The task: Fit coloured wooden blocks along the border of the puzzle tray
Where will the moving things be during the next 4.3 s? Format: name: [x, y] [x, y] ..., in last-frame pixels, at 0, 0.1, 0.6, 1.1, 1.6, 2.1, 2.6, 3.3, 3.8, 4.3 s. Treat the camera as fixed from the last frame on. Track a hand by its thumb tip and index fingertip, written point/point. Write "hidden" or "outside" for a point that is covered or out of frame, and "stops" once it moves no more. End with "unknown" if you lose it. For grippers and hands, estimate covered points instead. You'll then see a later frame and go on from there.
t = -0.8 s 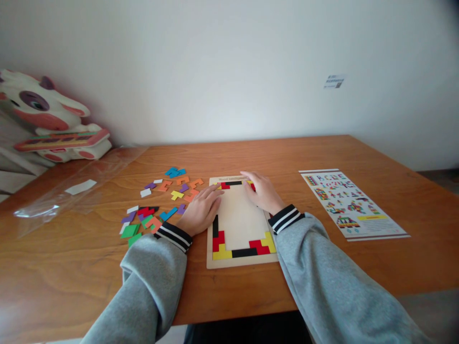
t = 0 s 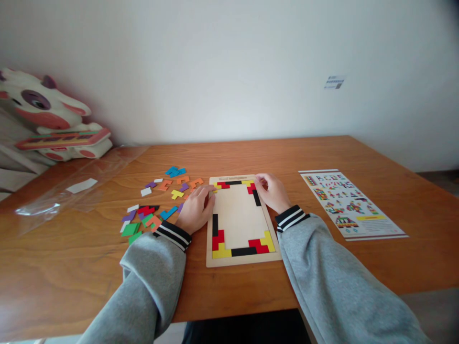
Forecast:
wooden puzzle tray: [240, 221] [240, 221] [240, 221] [239, 222] [238, 239] [241, 246] stops
red zigzag block: [224, 185] [224, 185] [224, 185] [224, 185] [224, 185] [224, 185] [224, 185] [223, 202] [224, 203] [226, 204]
red zigzag block: [252, 188] [252, 188] [252, 188] [252, 188] [252, 188] [252, 188] [252, 188] [252, 188] [252, 188] [255, 205]
yellow T-shaped block: [248, 183] [248, 183] [248, 183] [248, 183] [248, 183] [248, 183] [248, 183] [248, 183] [248, 183] [248, 200]
left hand: [213, 195]/[217, 191] [213, 195]/[217, 190] [213, 196]/[217, 191] [211, 197]/[216, 191] [213, 196]/[216, 190] [220, 202]/[219, 195] [228, 209]/[225, 199] [229, 206]/[225, 200] [225, 201]/[228, 198] [228, 201]/[228, 199]
right hand: [256, 180]/[255, 180] [256, 180]/[255, 180] [255, 180]/[253, 179] [254, 187]/[245, 180] [253, 194]/[248, 191] [250, 197]/[246, 191] [247, 199]/[246, 194] [247, 196]/[246, 194] [248, 197]/[246, 194] [243, 202]/[237, 194]

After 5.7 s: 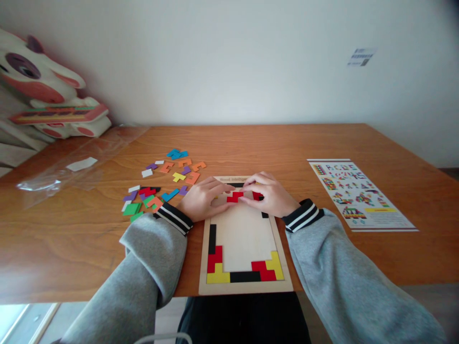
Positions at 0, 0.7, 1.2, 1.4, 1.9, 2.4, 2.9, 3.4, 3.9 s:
black straight block: [236, 184] [236, 184] [236, 184] [236, 184] [236, 184] [236, 184] [236, 184] [235, 191] [237, 194]
red zigzag block: [235, 197] [227, 192] [224, 199] [221, 202] [217, 198] stops
left hand: [232, 203]/[235, 191] [226, 198]/[226, 192] [224, 206]/[223, 195] [229, 208]/[233, 198] [224, 201]/[229, 194] [221, 202]/[217, 186] [220, 202]/[221, 191] stops
right hand: [241, 198]/[241, 194] [241, 193]/[240, 190] [241, 197]/[240, 195] [241, 195]/[240, 194] [245, 188]/[243, 188] [248, 190]/[235, 180] [246, 191]/[236, 184] [243, 194]/[235, 187] [245, 194]/[240, 188]

